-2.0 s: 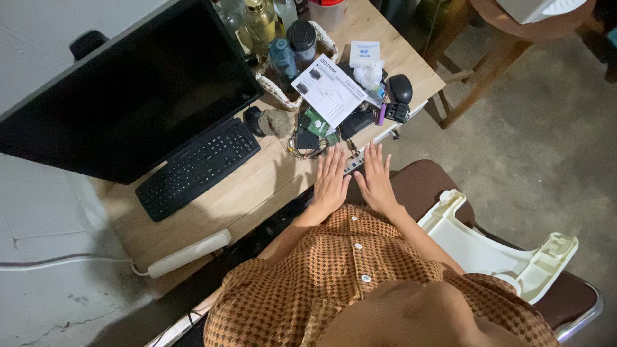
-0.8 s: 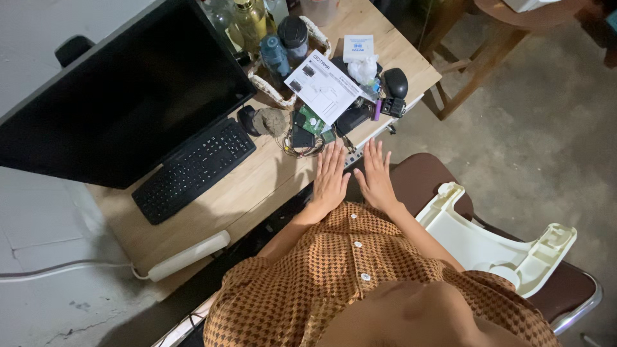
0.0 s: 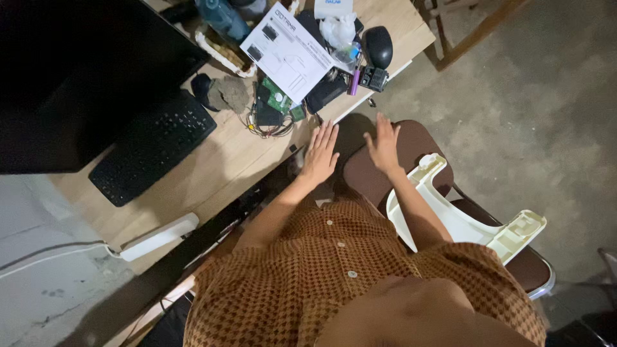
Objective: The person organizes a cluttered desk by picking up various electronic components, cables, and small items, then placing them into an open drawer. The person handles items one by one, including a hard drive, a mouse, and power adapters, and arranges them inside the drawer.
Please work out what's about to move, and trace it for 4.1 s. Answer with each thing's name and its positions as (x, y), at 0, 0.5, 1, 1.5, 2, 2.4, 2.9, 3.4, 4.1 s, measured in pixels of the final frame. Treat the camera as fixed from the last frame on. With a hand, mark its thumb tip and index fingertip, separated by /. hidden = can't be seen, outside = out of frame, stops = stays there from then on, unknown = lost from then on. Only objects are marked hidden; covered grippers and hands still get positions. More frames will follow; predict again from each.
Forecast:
white desk drawer: (371, 94) (377, 92) (376, 91) (375, 99) (376, 108) stops
gray-brown cleaning rag: (228, 93) (228, 93) (228, 93) (228, 93) (228, 93) (228, 93) (228, 93) (205, 87) (237, 105)
left hand: (338, 152)/(335, 123) (351, 133)/(344, 107) (344, 127)/(339, 105) (331, 125)/(330, 100) (329, 124)/(327, 100) (323, 124)/(322, 99) (286, 145)/(282, 119) (223, 135)/(208, 112) (232, 123)/(217, 101)
right hand: (366, 135)/(380, 113) (366, 102)/(374, 95) (370, 107)/(376, 101) (380, 124)/(387, 121) (356, 151)/(354, 131) (348, 145)/(345, 139) (329, 138)/(321, 129) (244, 121)/(228, 105) (260, 121)/(265, 117)

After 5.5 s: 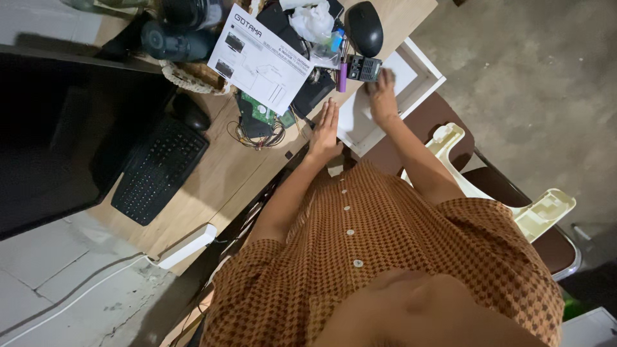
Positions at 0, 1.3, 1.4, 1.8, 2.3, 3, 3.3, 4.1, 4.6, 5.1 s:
gray-brown cleaning rag: (380, 81) (369, 121) (368, 121) (371, 128) (371, 129) (375, 76) (349, 120) (363, 117) (357, 126) (363, 131)
left hand: (336, 139)/(334, 104) (339, 137)/(336, 100) (340, 137)/(336, 100) (339, 138)/(335, 100) (328, 123)/(334, 100) (330, 130)/(334, 100) (336, 137)/(335, 102) stops
right hand: (374, 98)/(370, 80) (377, 134)/(365, 135) (377, 134)/(363, 137) (380, 139)/(366, 142) (382, 150)/(362, 139) (364, 76)/(361, 63) (351, 135)/(342, 125) (373, 124)/(360, 119) (359, 134)/(350, 124) (365, 140)/(363, 137)

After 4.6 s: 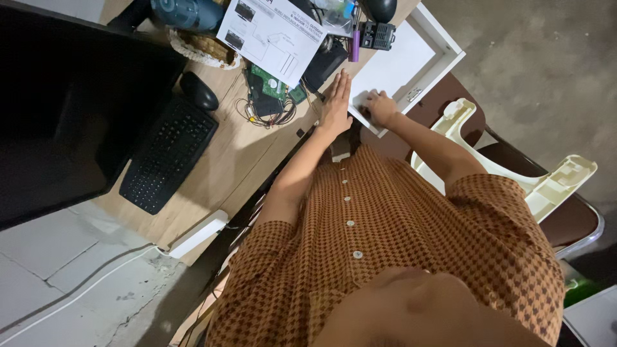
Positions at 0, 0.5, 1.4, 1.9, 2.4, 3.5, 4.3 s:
gray-brown cleaning rag: (368, 106) (375, 111) (376, 111) (388, 115) (388, 67) (415, 43) (420, 55)
left hand: (348, 117)/(346, 75) (349, 117)/(347, 75) (353, 114)/(346, 71) (352, 112)/(349, 69) (362, 103)/(353, 66) (377, 101)/(357, 68) (376, 101)/(355, 66)
right hand: (371, 114)/(362, 104) (377, 119)/(375, 117) (372, 114)/(364, 106) (389, 117)/(392, 119) (393, 83)/(391, 56) (398, 57)/(414, 37) (407, 71)/(419, 47)

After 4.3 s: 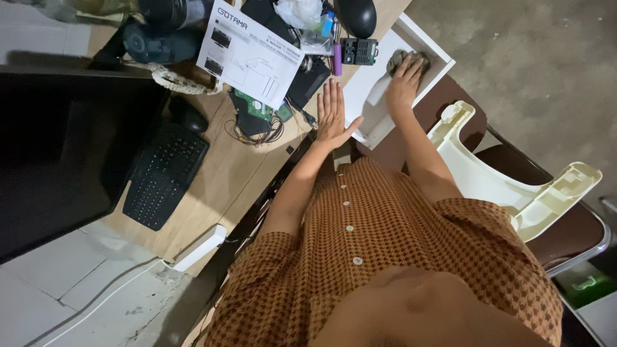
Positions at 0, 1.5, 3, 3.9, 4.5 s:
gray-brown cleaning rag: (407, 64) (362, 111) (273, 141) stops
white Gotama paper manual: (250, 55) (250, 55) (250, 55) (243, 124) (225, 212)
left hand: (361, 118)/(336, 85) (357, 156)/(336, 125) (266, 171)/(235, 152) (255, 199)/(225, 187) (252, 240)/(225, 237)
right hand: (394, 81)/(404, 56) (359, 131)/(348, 119) (285, 129)/(284, 114) (280, 178)/(270, 179) (256, 207)/(248, 204)

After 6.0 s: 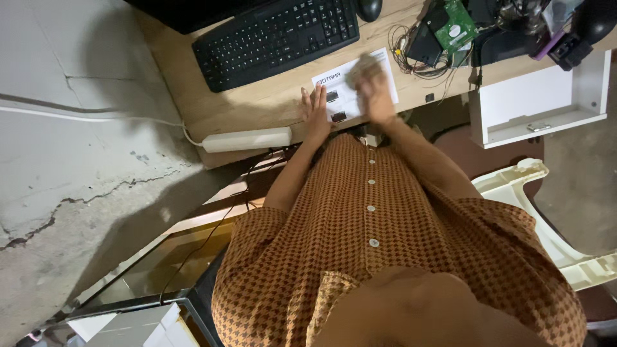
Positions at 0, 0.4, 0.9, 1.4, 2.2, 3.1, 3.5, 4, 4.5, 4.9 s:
gray-brown cleaning rag: (364, 72) (357, 65) (382, 94) (391, 90) hidden (335, 91) stops
white Gotama paper manual: (354, 87) (356, 89) (360, 93) (367, 93) (399, 74) (501, 119) (504, 112) (501, 111) (490, 116) (490, 116)
left hand: (336, 125)/(323, 87) (336, 124)/(323, 81) (347, 119)/(330, 75) (342, 106)/(335, 82) (376, 85)/(371, 76) (477, 118)/(497, 105) (472, 121)/(495, 107) (471, 118)/(493, 104) (482, 108)/(508, 91) (515, 88)/(550, 60)
right hand: (362, 95)/(358, 77) (359, 88)/(352, 74) (389, 113)/(379, 96) (404, 103)/(403, 83) (429, 92)/(427, 83) (516, 139)/(549, 134) (494, 130)/(532, 123) (470, 125)/(496, 105) (486, 117)/(497, 110) (564, 76)/(601, 66)

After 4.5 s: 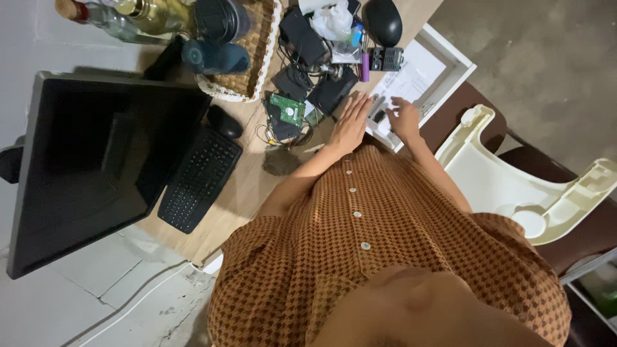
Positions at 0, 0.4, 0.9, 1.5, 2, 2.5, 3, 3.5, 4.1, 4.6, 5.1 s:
black computer mouse: (382, 21) (382, 21) (377, 36) (416, 80) (385, 114) (381, 115) (386, 119) stops
hard drive with green circuit board: (285, 110) (285, 110) (285, 110) (285, 110) (285, 110) (285, 110) (285, 110) (270, 132) (272, 154) (324, 148) (400, 101)
left hand: (364, 121)/(369, 97) (363, 102)/(361, 71) (367, 88)/(365, 52) (372, 118)/(373, 88) (368, 139)/(373, 113) (366, 143)/(368, 117) (340, 151)/(340, 130) (274, 167)/(263, 151) (272, 150)/(264, 141) (315, 140)/(318, 133) (374, 131)/(373, 111)
right hand: (387, 110)/(392, 97) (393, 61)/(410, 36) (372, 58)/(398, 15) (401, 95)/(431, 62) (383, 131)/(392, 102) (381, 134)/(385, 106) (371, 117)/(373, 105) (297, 122)/(298, 117) (302, 140)/(299, 135) (337, 141)/(336, 131) (409, 100)/(410, 94)

